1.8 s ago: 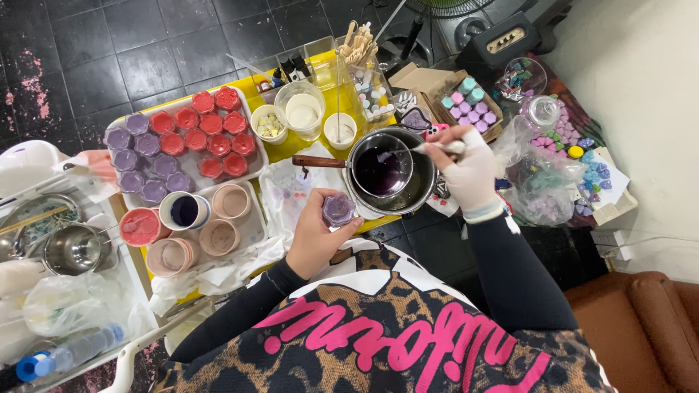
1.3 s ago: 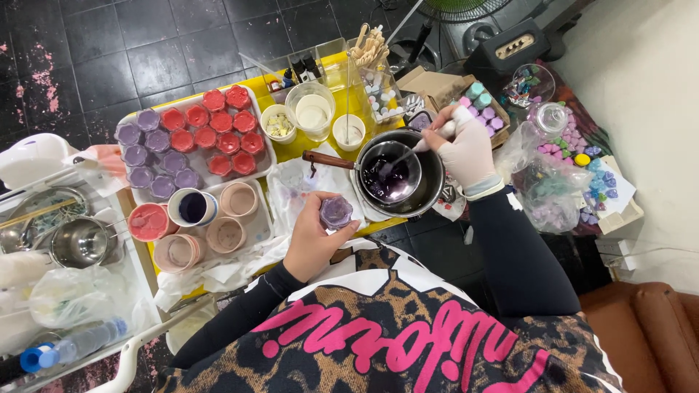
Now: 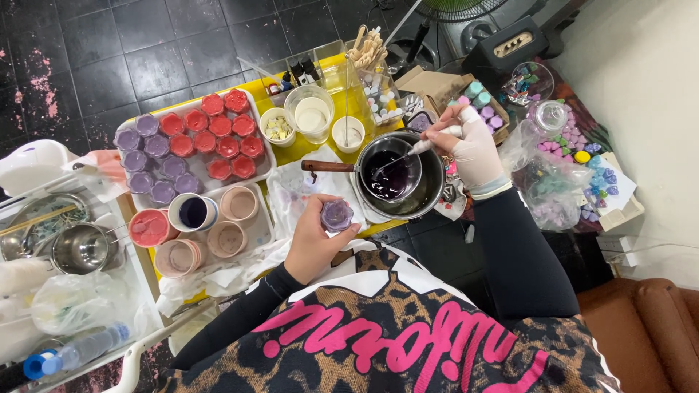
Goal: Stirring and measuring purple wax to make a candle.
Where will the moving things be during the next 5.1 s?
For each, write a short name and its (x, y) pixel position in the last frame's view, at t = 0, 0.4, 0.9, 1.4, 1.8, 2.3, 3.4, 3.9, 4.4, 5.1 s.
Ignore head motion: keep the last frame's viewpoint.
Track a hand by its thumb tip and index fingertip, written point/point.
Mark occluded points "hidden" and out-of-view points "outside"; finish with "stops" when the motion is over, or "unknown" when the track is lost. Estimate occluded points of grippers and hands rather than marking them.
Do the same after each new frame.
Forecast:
purple flower-shaped candle mold: (336, 215) (335, 215) (335, 215) (336, 217) (336, 218) (335, 220) (368, 197) (377, 201) (371, 196) (381, 218)
metal spoon with white handle: (418, 148) (417, 149) (414, 147) (408, 146) (413, 152) (419, 154) (473, 148) (432, 242) (411, 236) (413, 232)
left hand: (357, 226)/(341, 202) (356, 226)/(339, 202) (355, 227)/(339, 203) (356, 228)/(339, 204) (356, 229)/(342, 206) (356, 230)/(343, 207) (387, 213)/(369, 183) (407, 217)/(387, 186) (405, 208)/(381, 181) (394, 227)/(385, 203)
right hand: (433, 132)/(443, 119) (430, 134)/(438, 118) (414, 128)/(424, 123) (409, 127)/(418, 122) (415, 137)/(423, 123) (432, 137)/(440, 121) (505, 141)/(519, 133) (434, 278)/(460, 269) (401, 273)/(426, 279) (408, 244)/(426, 247)

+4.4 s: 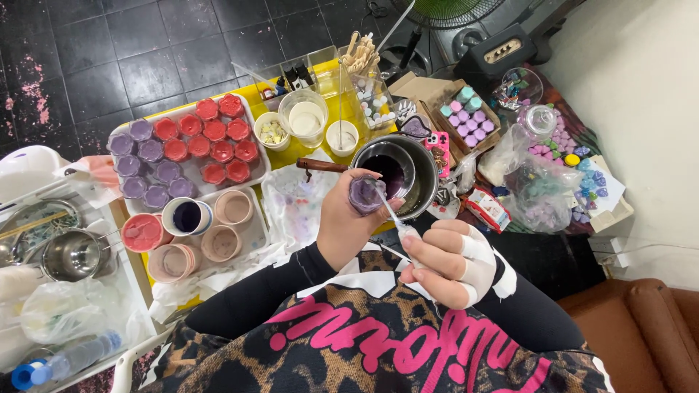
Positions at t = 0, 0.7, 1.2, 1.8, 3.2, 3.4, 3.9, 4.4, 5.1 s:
purple flower-shaped candle mold: (366, 193) (375, 215) (386, 227) (346, 233) (301, 199) (297, 198) (300, 199) (316, 198) (348, 182)
metal spoon with white handle: (405, 230) (407, 226) (427, 198) (437, 164) (417, 145) (417, 148) (418, 150) (436, 150) (407, 211)
left hand: (400, 205)/(375, 179) (388, 224)/(379, 200) (405, 233)/(392, 210) (376, 233)/(351, 216) (326, 206)/(309, 187) (323, 207)/(307, 186) (325, 208)/(310, 188) (336, 210)/(320, 184) (374, 194)/(357, 170)
right hand: (395, 267)/(420, 271) (402, 239)/(420, 240) (436, 185)/(448, 173) (455, 151)/(463, 145) (435, 139)/(439, 124) (437, 142)/(441, 125) (438, 144)/(444, 126) (469, 141)/(464, 141) (425, 249)/(439, 231)

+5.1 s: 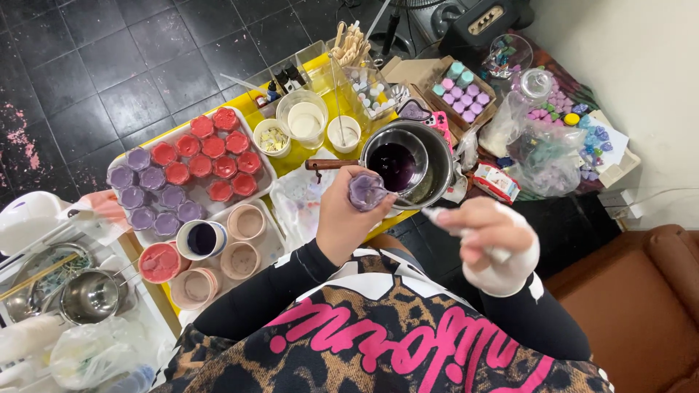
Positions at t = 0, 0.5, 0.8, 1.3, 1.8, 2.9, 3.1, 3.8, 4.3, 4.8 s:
purple flower-shaped candle mold: (366, 191) (354, 191) (352, 193) (361, 213) (369, 227) (355, 209) (352, 210) (363, 227) (368, 232) (364, 220)
metal spoon with white handle: (437, 216) (405, 222) (398, 227) (401, 222) (398, 202) (395, 233) (393, 234) (384, 225) (392, 191) (409, 180)
left hand: (394, 199)/(373, 178) (385, 196)/(363, 177) (380, 196)/(362, 179) (374, 217)/(364, 193) (382, 235)/(374, 209) (379, 222)/(365, 194) (377, 220)/(362, 196) (381, 239)/(371, 213) (387, 246)/(379, 219) (382, 236)/(373, 212)
right hand: (463, 253)/(474, 233) (403, 267)/(424, 255) (394, 266)/(411, 264) (400, 234)/(414, 229) (401, 197)/(412, 187) (398, 276)/(414, 266) (392, 276)/(409, 268) (377, 245)/(388, 247) (394, 175)/(403, 169) (430, 137)/(432, 137)

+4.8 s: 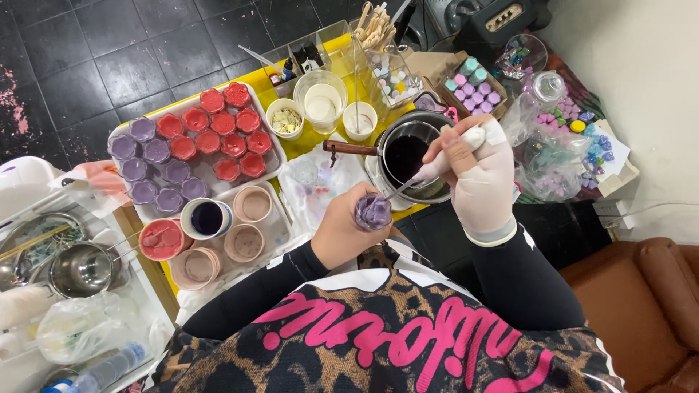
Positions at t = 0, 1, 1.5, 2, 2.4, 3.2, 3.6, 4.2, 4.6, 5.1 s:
purple flower-shaped candle mold: (372, 212) (339, 209) (331, 211) (323, 210) (324, 209) (332, 208) (334, 206) (338, 200) (347, 177) (375, 172)
metal spoon with white handle: (425, 175) (452, 145) (448, 145) (436, 145) (439, 145) (425, 140) (422, 135) (442, 136) (447, 130) (445, 179)
left hand: (389, 229)/(382, 205) (363, 218)/(350, 198) (356, 221)/(344, 200) (348, 217)/(335, 200) (350, 215)/(335, 199) (359, 213)/(345, 196) (360, 213)/(346, 196) (364, 208)/(335, 188) (366, 188)/(351, 166) (402, 178)/(384, 161)
right hand: (451, 132)/(452, 132) (467, 145)/(480, 138) (464, 145)/(478, 139) (448, 155)/(462, 149) (458, 151)/(474, 140) (440, 131)/(453, 121) (437, 127)/(447, 118) (466, 115)/(463, 118) (477, 108)/(473, 114) (447, 203)/(473, 186)

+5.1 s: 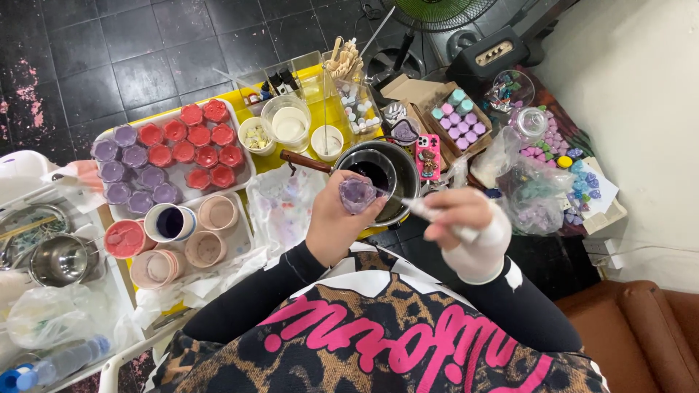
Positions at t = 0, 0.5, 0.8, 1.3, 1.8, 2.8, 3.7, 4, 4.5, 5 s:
purple flower-shaped candle mold: (356, 194) (357, 197) (353, 200) (357, 215) (368, 225) (358, 216) (356, 211) (361, 205) (361, 210) (356, 210)
metal spoon with white handle: (417, 207) (403, 226) (398, 231) (389, 220) (408, 197) (417, 238) (420, 244) (405, 238) (394, 243) (408, 242)
left hand: (382, 202)/(366, 184) (381, 202)/(363, 185) (375, 209)/(361, 191) (374, 225)/(363, 203) (383, 239)/(374, 212) (384, 233)/(372, 210) (380, 226)/(367, 200) (380, 221)/(369, 188) (385, 226)/(366, 194) (384, 220)/(353, 200)
right hand: (419, 230)/(442, 216) (394, 266)/(418, 254) (387, 269)/(409, 261) (384, 242)/(397, 238) (414, 198)/(425, 189) (424, 290)/(446, 265) (425, 297)/(446, 270) (397, 290)/(417, 272) (387, 290)/(402, 271) (402, 295)/(425, 275)

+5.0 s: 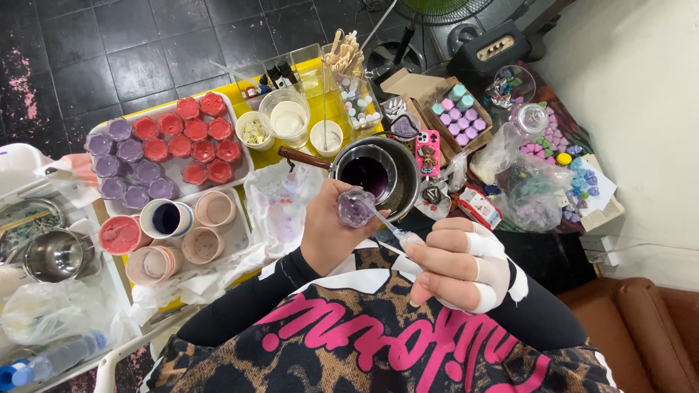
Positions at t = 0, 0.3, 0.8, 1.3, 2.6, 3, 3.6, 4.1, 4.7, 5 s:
metal spoon with white handle: (408, 240) (420, 244) (416, 249) (406, 246) (425, 234) (431, 222) (398, 226) (409, 231) (418, 232) (410, 232)
left hand: (383, 217)/(352, 197) (384, 222)/(358, 198) (384, 219)/(358, 191) (387, 224)/(363, 197) (377, 217)/(359, 183) (366, 214)/(364, 171) (354, 213)/(368, 168) (356, 211)/(365, 168) (389, 222)/(372, 191) (388, 223)/(366, 192)
right hand: (402, 294)/(425, 274) (416, 302)/(440, 280) (411, 304)/(435, 284) (399, 299)/(417, 277) (433, 264)/(456, 254) (426, 261)/(456, 243) (385, 271)/(401, 257) (398, 272)/(417, 263) (409, 274)/(439, 263) (399, 273)/(423, 262)

